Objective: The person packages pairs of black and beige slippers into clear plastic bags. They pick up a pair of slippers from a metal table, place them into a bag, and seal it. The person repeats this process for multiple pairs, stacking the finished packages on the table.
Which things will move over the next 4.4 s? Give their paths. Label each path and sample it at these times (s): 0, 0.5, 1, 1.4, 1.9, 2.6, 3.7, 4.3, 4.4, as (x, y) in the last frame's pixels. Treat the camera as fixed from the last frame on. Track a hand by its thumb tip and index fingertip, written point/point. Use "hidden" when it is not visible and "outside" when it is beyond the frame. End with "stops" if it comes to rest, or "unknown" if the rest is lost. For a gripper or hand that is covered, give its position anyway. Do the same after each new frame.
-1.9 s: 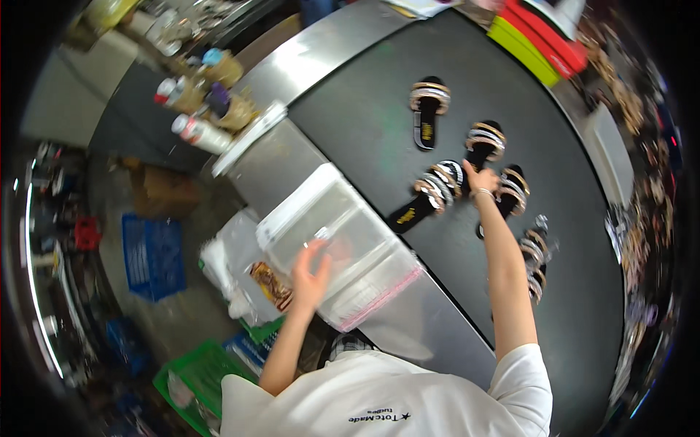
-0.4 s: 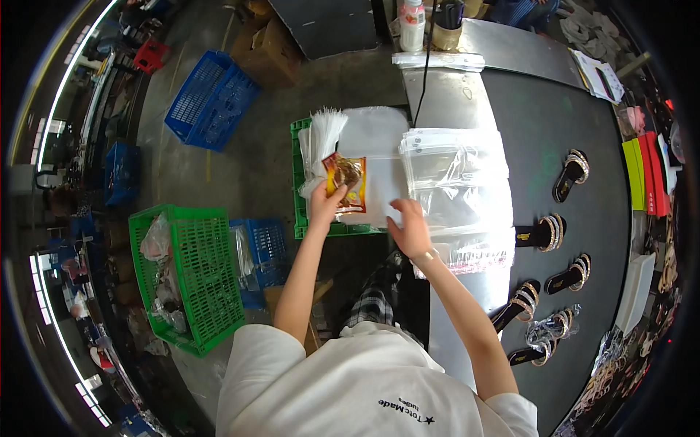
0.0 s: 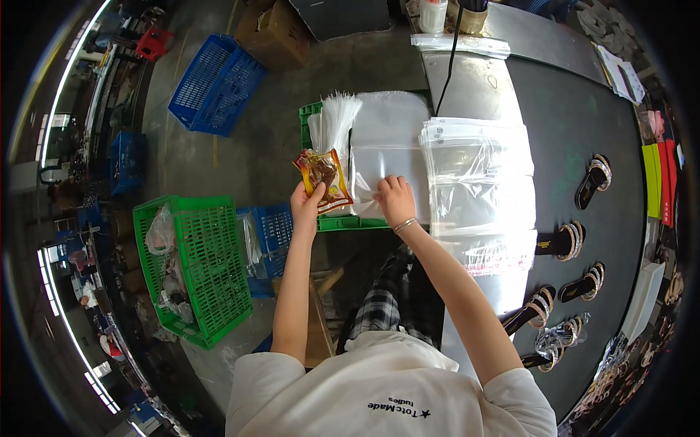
orange and red snack packet: (324, 178) (327, 177) (326, 177) (348, 165) (390, 162) (382, 156) stops
small clear plastic bag: (385, 153) (387, 153) (387, 151) (428, 112) (506, 214) (522, 297) (481, 287) (480, 235) (488, 233)
left hand: (322, 183)/(321, 176) (325, 182)/(324, 173) (324, 182)/(323, 173) (348, 168)/(346, 162) (399, 163)/(384, 147) (527, 370)/(530, 360) (516, 353)/(515, 348) (524, 293)/(523, 304) (532, 319)/(522, 322)
right hand: (378, 197)/(382, 185) (384, 191)/(382, 182) (383, 189)/(384, 181) (444, 143)/(470, 124) (554, 282)/(566, 275) (533, 387)/(543, 355) (510, 363)/(518, 362) (506, 315)/(498, 316) (513, 306)/(501, 304)

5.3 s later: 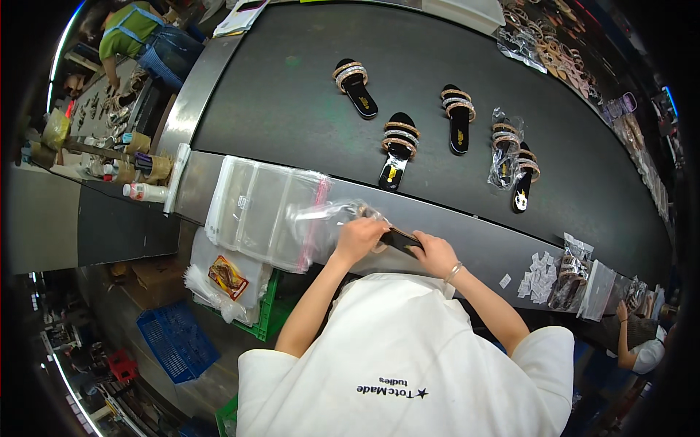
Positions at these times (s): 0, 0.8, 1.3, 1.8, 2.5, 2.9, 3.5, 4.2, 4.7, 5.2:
black slipper with beige straps: (388, 233) (447, 123) stops
black slipper with beige straps: (398, 150) (398, 150) (398, 150) (398, 150) (398, 150) (398, 150) (442, 164) (351, 194) (318, 241) (385, 225)
black slipper with beige straps: (354, 87) (354, 87) (360, 93) (383, 200) (406, 193) (370, 219) (347, 212) (327, 206) (309, 258) (364, 231)
small clear plastic bag: (331, 222) (447, 120) stops
small clear plastic bag: hidden (361, 187) (335, 182) (341, 211) (408, 199) (379, 218) (352, 212) (326, 212) (310, 263) (362, 238)
large clear self-seal bag: (268, 212) (268, 212) (268, 212) (268, 212) (268, 212) (268, 212) (268, 212) (268, 212) (269, 209) (284, 215)
small white desiccant sachet: (505, 281) (505, 281) (505, 281) (505, 281) (505, 281) (504, 280) (430, 188) (361, 223) (335, 248) (405, 236)
left hand: (381, 228)/(381, 224) (348, 211)/(341, 207) (330, 199)/(325, 194) (342, 217)/(340, 217) (402, 266)/(401, 250) (364, 217)/(384, 217) (341, 212)/(338, 202) (291, 212)/(296, 204) (270, 220)/(268, 220) (309, 220)/(307, 216)
right hand: (415, 247)/(416, 236) (362, 220)/(369, 210) (363, 120)/(379, 106) (411, 217)/(410, 204) (419, 230)/(416, 229) (498, 274)/(506, 277) (427, 190)/(446, 193) (358, 227)/(361, 208) (337, 249)/(346, 241) (402, 241)/(407, 240)

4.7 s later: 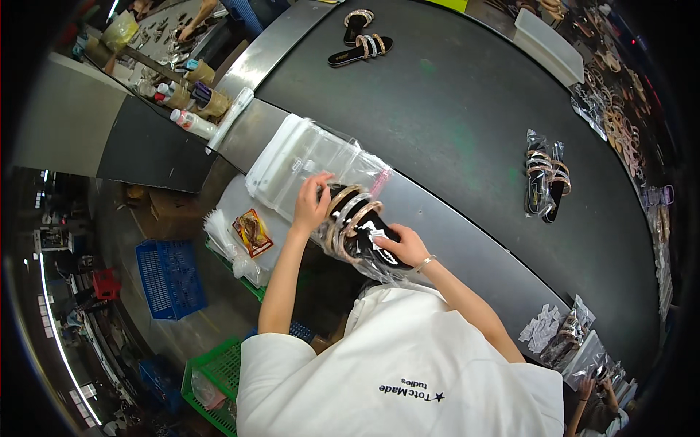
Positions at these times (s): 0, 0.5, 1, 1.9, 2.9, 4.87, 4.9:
black slipper with beige straps: (364, 223) (435, 225) (481, 233) (454, 246) (527, 217) (492, 235) (493, 234)
black slipper with beige straps: (345, 237) (408, 232) (436, 244) (442, 252) (506, 218) (467, 218) (467, 217)
small clear plastic bag: (347, 241) (407, 234) (432, 243) (435, 252) (496, 215) (462, 219) (462, 217)
large clear self-seal bag: (326, 175) (339, 185) (379, 195) (447, 212) (514, 209) (486, 240) (486, 239)
small white desiccant sachet: (377, 235) (448, 246) (452, 256) (459, 273) (523, 247) hidden hidden
left hand: (323, 187)/(321, 186) (363, 199)/(362, 195) (403, 223)/(401, 214) (442, 243)/(453, 234) (446, 276)/(463, 269) (427, 258)/(436, 257) (429, 256)/(435, 254)
right hand: (380, 237)/(388, 232) (444, 249)/(447, 250) (469, 276)/(473, 259) (452, 277)/(456, 270) (518, 248)/(508, 247) (487, 290)/(487, 280) (486, 287)/(488, 277)

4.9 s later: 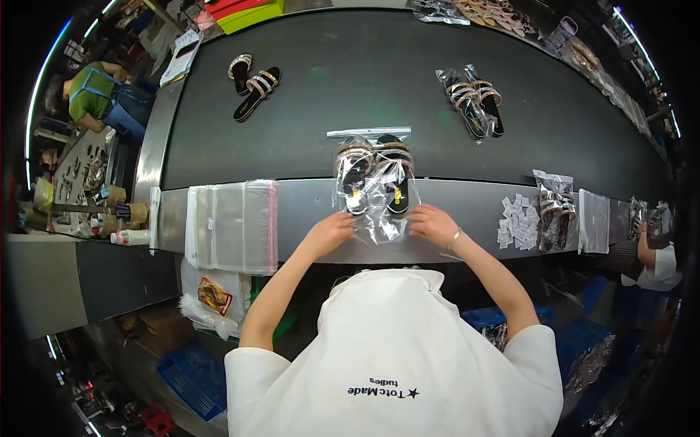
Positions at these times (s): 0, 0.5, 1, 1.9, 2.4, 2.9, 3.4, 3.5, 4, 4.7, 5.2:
black slipper with beige straps: (395, 175) (447, 168) (585, 218) (567, 213) stops
black slipper with beige straps: (355, 177) (402, 155) (572, 225) (554, 213) stops
small clear plastic bag: (355, 180) (401, 157) (572, 225) (554, 213) stops
large clear self-seal bag: (373, 182) (427, 156) (584, 217) (558, 205) stops
black slipper with beige straps: (257, 94) (257, 94) (257, 94) (257, 94) (322, 99) (360, 106) stops
black slipper with beige straps: (240, 72) (240, 72) (240, 72) (240, 72) (240, 72) (299, 97) (434, 164) stops
small clear plastic bag: hidden hidden hidden hidden hidden hidden hidden hidden (211, 287) (227, 298) (234, 237)
left hand: (348, 230)/(352, 226) (387, 176)/(388, 185) (419, 185)/(420, 166) (282, 137)/(276, 127) (319, 120)/(308, 118) (321, 115)/(315, 114) (243, 282)/(235, 281) (233, 292)/(221, 295) (227, 288)/(208, 296) (224, 289)/(207, 298) (242, 275)/(239, 273)
right hand: (422, 223)/(417, 214) (452, 185)/(446, 196) (563, 197)/(558, 193) (514, 217)/(518, 218) (511, 208)/(520, 206) (458, 194)/(461, 187) (354, 208)/(351, 203) (310, 235)/(306, 229) (240, 288)/(233, 285) (253, 305)/(248, 302) (267, 244)/(266, 240)

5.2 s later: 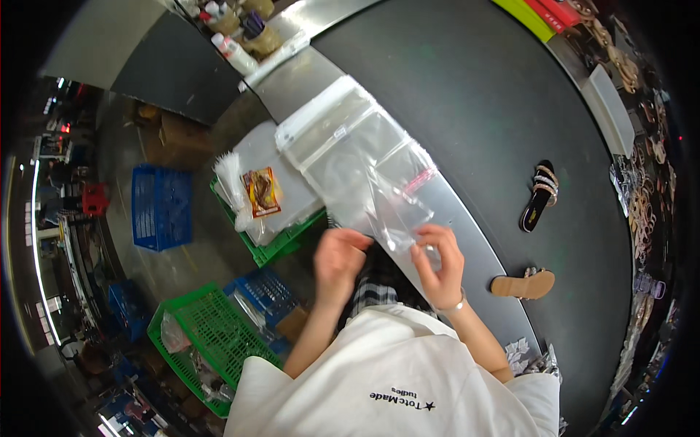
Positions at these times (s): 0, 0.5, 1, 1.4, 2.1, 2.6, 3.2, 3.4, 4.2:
black slipper with beige straps: (523, 285) (523, 285) (523, 285) (523, 285) (528, 294) (525, 290) (527, 276) (505, 282) (466, 285)
small clear plastic bag: (388, 202) (473, 249) (491, 266) (507, 283) (517, 268) (462, 236) (432, 241) (429, 242) (440, 224)
left hand: (360, 244)/(352, 233) (462, 260)/(462, 258) (480, 252)/(483, 240) (501, 284)/(494, 283) (514, 293)/(499, 294) (479, 269)/(469, 278) (452, 240)/(452, 249) (451, 236)/(451, 245) (469, 265)/(468, 261)
right hand: (415, 247)/(420, 245) (466, 279)/(479, 271) (513, 283)/(507, 280) (496, 296)/(506, 290) (515, 299)/(499, 294) (530, 281)/(516, 291) (508, 294)/(518, 282) (483, 305)/(511, 295) (466, 307)/(477, 289)

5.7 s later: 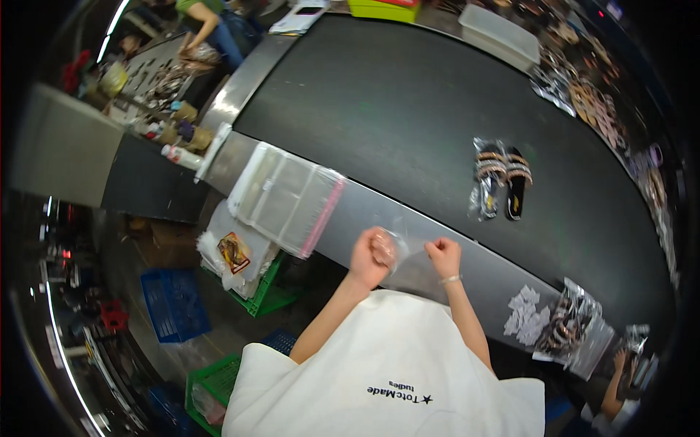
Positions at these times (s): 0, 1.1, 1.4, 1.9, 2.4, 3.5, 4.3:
small clear plastic bag: (398, 249) (248, 116) (276, 125) (353, 203) (363, 211) (326, 120) (387, 229)
black slipper with beige straps: hidden (350, 59) (358, 57) (380, 139) (379, 206) (334, 118) (415, 225)
black slipper with beige straps: hidden (317, 123) (317, 123) (317, 123) (317, 123) (340, 114) (428, 246)
small white desiccant sachet: hidden hidden hidden hidden hidden (508, 346) (482, 302)
left hand: (380, 229)/(376, 242) (284, 123)/(272, 126) (300, 141)/(290, 141) (353, 193)/(360, 193) (379, 213)/(383, 210) (318, 110)/(328, 113) (386, 221)/(400, 225)
right hand: (425, 245)/(429, 249) (403, 148)/(404, 155) (392, 108)/(402, 97) (430, 215)/(432, 206) (415, 261)/(420, 262) (504, 333)/(513, 347) (477, 304)/(479, 307)

